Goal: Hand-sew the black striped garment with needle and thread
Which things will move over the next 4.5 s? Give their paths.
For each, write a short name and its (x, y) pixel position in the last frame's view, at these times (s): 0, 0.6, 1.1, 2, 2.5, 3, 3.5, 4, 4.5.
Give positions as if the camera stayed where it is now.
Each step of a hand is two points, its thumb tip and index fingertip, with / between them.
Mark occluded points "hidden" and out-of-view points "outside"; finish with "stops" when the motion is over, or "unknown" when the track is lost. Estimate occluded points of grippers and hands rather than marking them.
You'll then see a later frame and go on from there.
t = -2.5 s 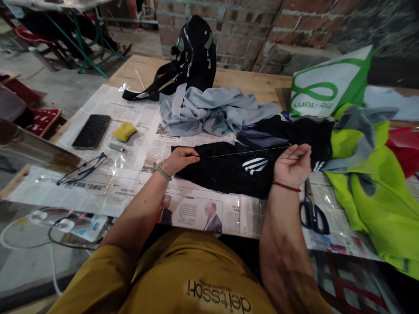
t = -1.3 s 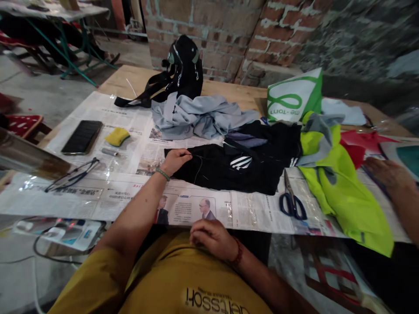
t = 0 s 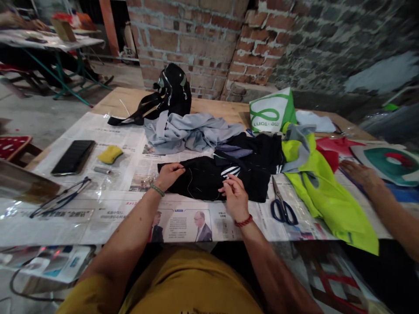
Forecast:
black garment with white stripes: (216, 176) (223, 175) (226, 174) (224, 177) (218, 175) (219, 175) (223, 174) stops
sewing needle with thread: (226, 178) (243, 171) (193, 164) (206, 183) (213, 190) (216, 192) (220, 190) (224, 187) (219, 190)
left hand: (185, 170)/(184, 172) (192, 181)/(195, 181) (194, 183)/(194, 182) (196, 183)/(197, 184) (194, 182)/(195, 184) (195, 182)/(196, 184) (197, 185)/(198, 183) (196, 189)/(199, 189) (191, 184)/(199, 180)
right hand: (225, 183)/(222, 183) (245, 173)/(244, 173) (197, 166)/(196, 167) (205, 188)/(205, 189) (212, 192)/(212, 192) (216, 190)/(216, 191) (219, 190)/(218, 191) (223, 188)/(222, 189) (219, 190)/(218, 191)

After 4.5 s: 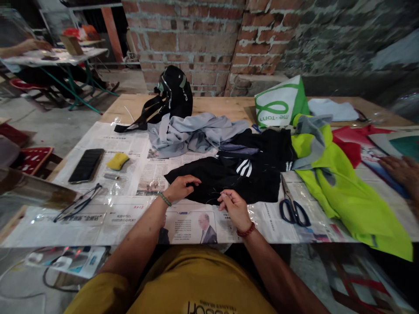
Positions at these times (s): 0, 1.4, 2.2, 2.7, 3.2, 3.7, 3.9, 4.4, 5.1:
sewing needle with thread: (222, 193) (208, 190) (203, 184) (203, 184) (204, 181) stops
left hand: (194, 187)/(201, 183) (202, 183)/(203, 181) (200, 182)/(201, 181) (199, 181)/(202, 182) (202, 181)/(204, 182) stops
right hand: (222, 193)/(221, 194) (210, 194)/(207, 195) (203, 187)/(202, 191) (203, 186)/(202, 190) (204, 183)/(203, 186) (205, 182)/(206, 188) (222, 181)/(216, 184) (253, 180)/(237, 177) (288, 177)/(286, 177)

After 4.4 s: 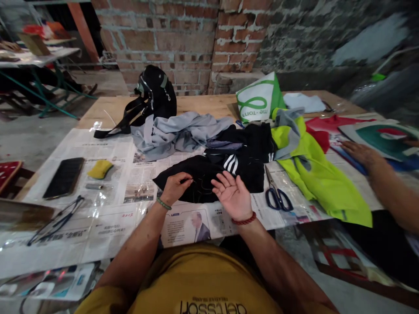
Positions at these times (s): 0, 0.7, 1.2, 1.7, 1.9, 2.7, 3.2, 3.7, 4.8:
sewing needle with thread: (192, 177) (193, 178) (193, 179) (193, 179) (193, 178) (196, 177) (192, 177) (194, 176) (200, 170)
left hand: (191, 180)/(192, 180) (192, 181)/(192, 180) (192, 182)/(192, 181) (191, 182)/(192, 181) (191, 183)/(192, 181) (188, 181)/(193, 180) (188, 182)/(193, 180) (192, 184)/(194, 185) (195, 187)/(195, 191)
right hand: (237, 174)/(223, 173) (269, 167)/(267, 168) (293, 176)/(279, 167) (286, 174)/(269, 173) (261, 172)/(255, 172) (204, 181)/(203, 178) (193, 177)/(192, 179) (194, 174)/(195, 175) (197, 162)/(200, 165)

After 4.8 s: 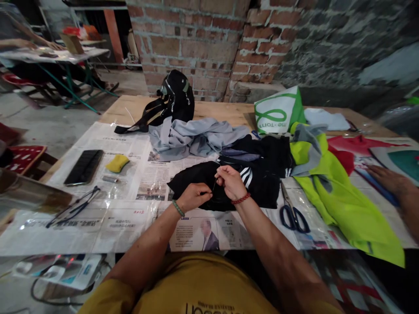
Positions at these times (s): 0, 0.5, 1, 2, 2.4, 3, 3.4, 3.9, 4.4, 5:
sewing needle with thread: (217, 177) (228, 150) (254, 121) (226, 169) (239, 170) (255, 170) (213, 183) (207, 186) (205, 191) (207, 191)
left hand: (211, 194)/(210, 198) (204, 186)/(202, 189) (204, 186)/(201, 189) (203, 186)/(201, 188) (201, 196)/(202, 195) (201, 197)/(202, 195) (198, 195)/(199, 194) (203, 196)/(204, 194) (203, 195)/(204, 195) (205, 198)/(207, 198)
right hand: (215, 168)/(218, 172) (230, 145)/(232, 147) (254, 117)/(257, 119) (227, 169)/(227, 169) (238, 171)/(238, 171) (254, 173)/(253, 174) (215, 181)/(209, 182) (212, 185)/(207, 185) (211, 191)/(204, 192) (207, 187)/(208, 186)

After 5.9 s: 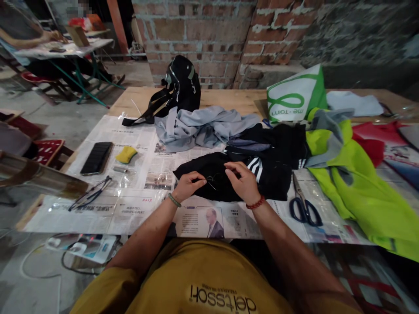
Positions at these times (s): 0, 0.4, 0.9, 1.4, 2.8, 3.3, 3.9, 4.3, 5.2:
sewing needle with thread: (212, 186) (212, 184) (206, 179) (214, 172) (330, 121) (299, 148) (322, 154) (270, 171) (204, 193)
left hand: (206, 181)/(206, 183) (207, 181)/(205, 183) (206, 180)/(205, 182) (207, 184)/(204, 184) (200, 183)/(199, 177) (197, 180)/(198, 172) (196, 185)/(198, 178) (196, 184)/(197, 178) (201, 187)/(202, 187)
right hand: (226, 171)/(222, 167) (213, 186)/(211, 183) (209, 179)/(206, 180) (218, 168)/(216, 170) (336, 120)/(342, 116) (302, 146)/(302, 145) (335, 153)/(338, 149) unknown

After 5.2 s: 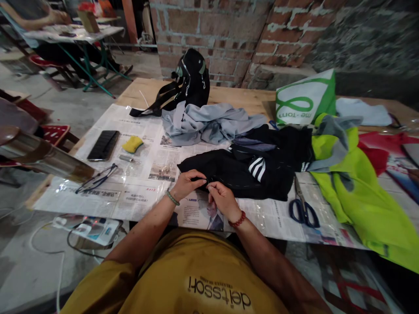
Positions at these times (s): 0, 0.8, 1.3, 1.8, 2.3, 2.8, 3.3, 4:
sewing needle with thread: (208, 186) (209, 183) (207, 182) (209, 175) (207, 174) (208, 171) (224, 154) (235, 125)
right hand: (209, 187)/(207, 189) (210, 185)/(208, 188) (220, 170)/(217, 174) (211, 172)/(211, 174) (209, 171)/(210, 171) (209, 166)/(211, 168) (220, 153)/(222, 153) (234, 120)/(236, 123)

